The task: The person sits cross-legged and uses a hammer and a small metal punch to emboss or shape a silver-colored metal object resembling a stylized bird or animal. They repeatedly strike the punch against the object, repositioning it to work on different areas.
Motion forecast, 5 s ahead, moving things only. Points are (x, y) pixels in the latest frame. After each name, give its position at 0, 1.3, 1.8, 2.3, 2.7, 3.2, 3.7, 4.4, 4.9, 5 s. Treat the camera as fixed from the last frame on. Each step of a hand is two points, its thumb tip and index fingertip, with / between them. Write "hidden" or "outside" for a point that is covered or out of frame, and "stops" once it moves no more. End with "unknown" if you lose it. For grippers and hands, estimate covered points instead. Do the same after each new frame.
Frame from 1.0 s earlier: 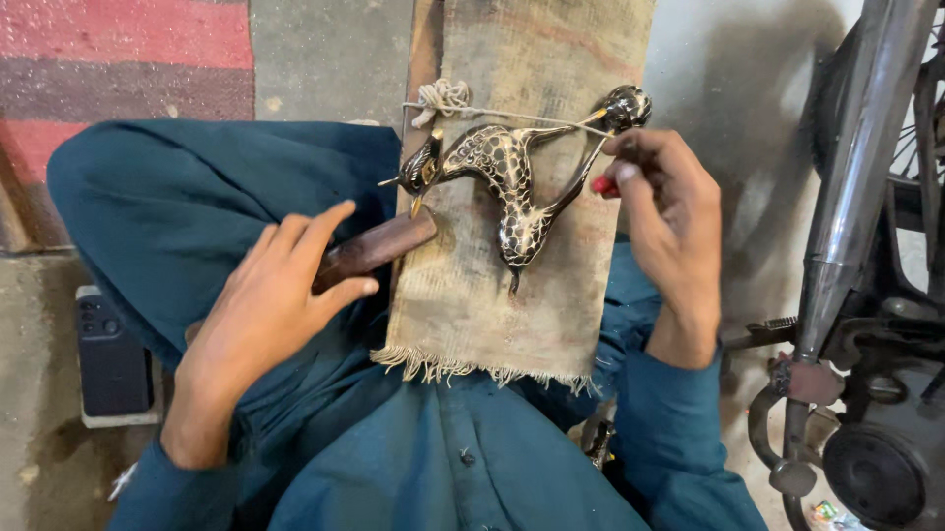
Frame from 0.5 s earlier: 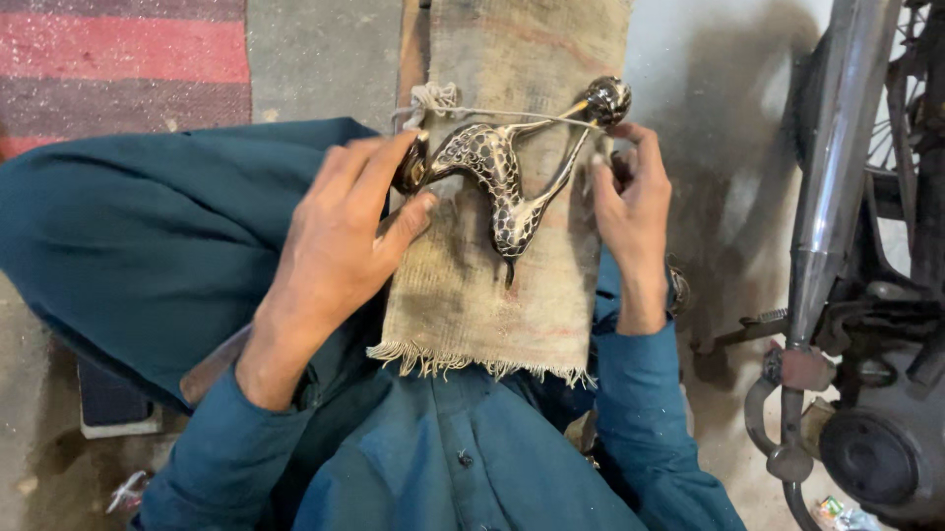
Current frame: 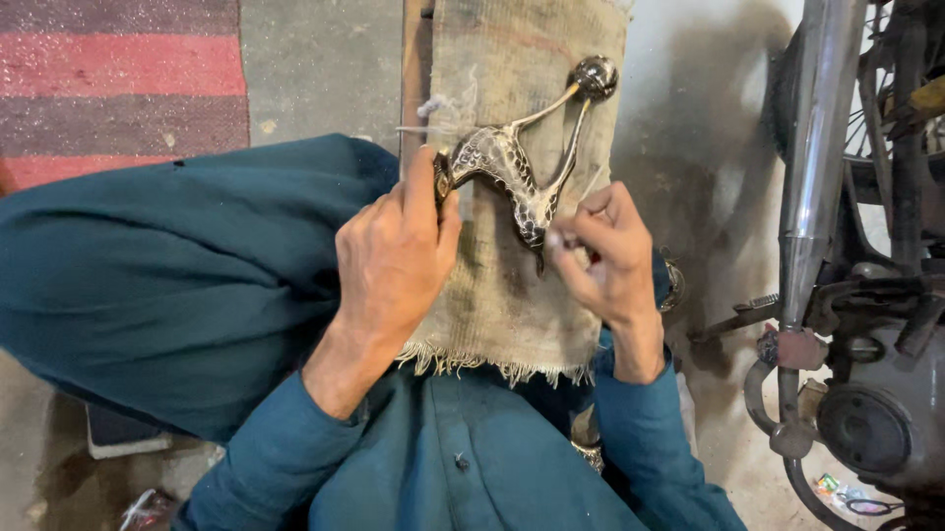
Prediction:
patterned metal deer figurine: (506, 162) (509, 160) (509, 160) (513, 143) (514, 130) stops
dark wooden hammer stick: (354, 347) (354, 347) (354, 347) (354, 347) (354, 347) (382, 249) (344, 191) (391, 85) (411, 36) (405, 32)
small metal punch: hidden hidden hidden hidden hidden (599, 81) (542, 76) (525, 87) stops
knotted white cord: (450, 127) (506, 174) (506, 168) (507, 169) (499, 154) stops
left hand: (452, 197)/(428, 150) (404, 185)/(404, 172) (449, 114)/(459, 69) (480, 107)/(487, 98) (415, 136)/(420, 118) (392, 266)/(371, 210) (368, 248)/(338, 190) (362, 171)/(352, 64) (369, 117)/(384, 2) (365, 114)/outside
right hand: (559, 234)/(561, 226) (556, 208)/(544, 189) (562, 170)/(554, 158) (542, 206)/(541, 199) (642, 192)/(641, 179) (610, 84)/(609, 57) (534, 92)/(541, 66) (514, 93)/(524, 68) stops

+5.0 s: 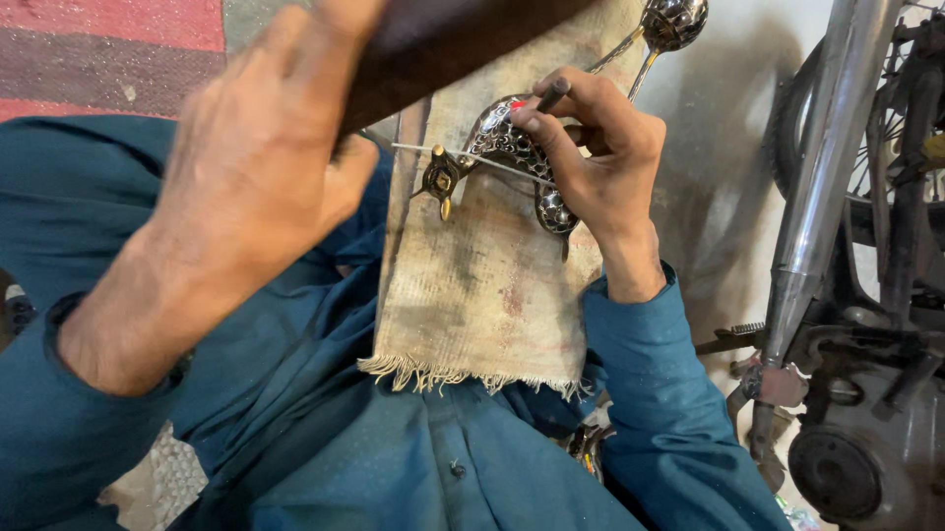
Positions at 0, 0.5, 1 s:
dark wooden hammer stick: (406, 59) (325, 72) (377, 53)
left hand: (347, 126)/outside (299, 83)/(395, 7) (322, 81)/outside

